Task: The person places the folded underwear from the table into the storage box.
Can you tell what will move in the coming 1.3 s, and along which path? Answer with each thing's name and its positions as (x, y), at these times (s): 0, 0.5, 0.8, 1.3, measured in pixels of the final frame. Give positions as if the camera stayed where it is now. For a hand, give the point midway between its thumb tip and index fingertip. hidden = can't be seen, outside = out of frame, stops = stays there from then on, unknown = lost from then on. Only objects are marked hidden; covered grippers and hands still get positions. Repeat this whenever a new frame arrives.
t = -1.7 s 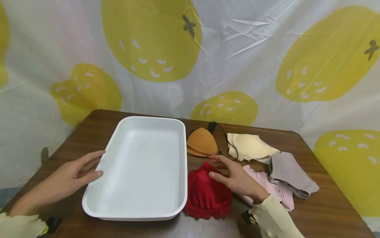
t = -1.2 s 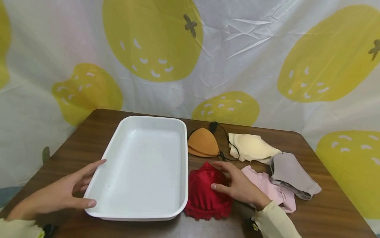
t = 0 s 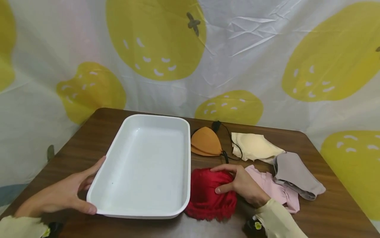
red lace bra: (211, 194) (217, 181) (218, 167) (194, 147)
right hand: (213, 177) (220, 165) (222, 152) (201, 133)

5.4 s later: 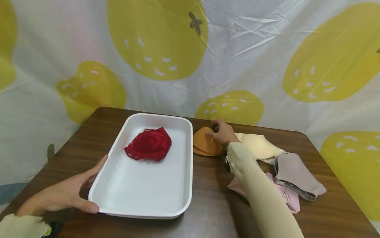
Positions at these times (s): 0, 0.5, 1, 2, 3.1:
orange bra with black straps: (207, 141) (205, 141) (205, 141) (205, 139) (204, 133)
right hand: (210, 127) (206, 134) (208, 136) (211, 132) (215, 120)

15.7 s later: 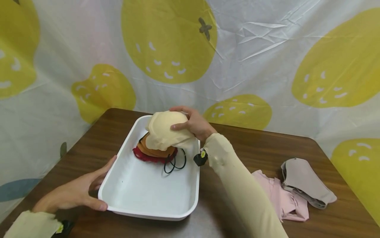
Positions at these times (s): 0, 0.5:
cream bra: (168, 130) (161, 142)
right hand: (173, 120) (166, 133)

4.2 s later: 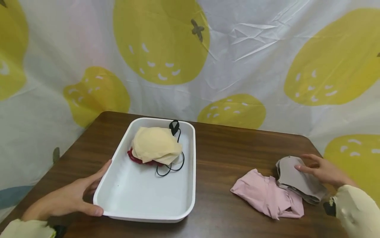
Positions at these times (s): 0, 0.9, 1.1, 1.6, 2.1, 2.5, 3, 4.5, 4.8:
gray bra: (299, 178) (298, 178) (299, 180) (299, 181) (306, 171) (303, 163) (292, 160) (219, 158) (199, 161)
right hand: (296, 158) (291, 164) (291, 164) (291, 164) (303, 155) (300, 148) (288, 145) (217, 145) (200, 147)

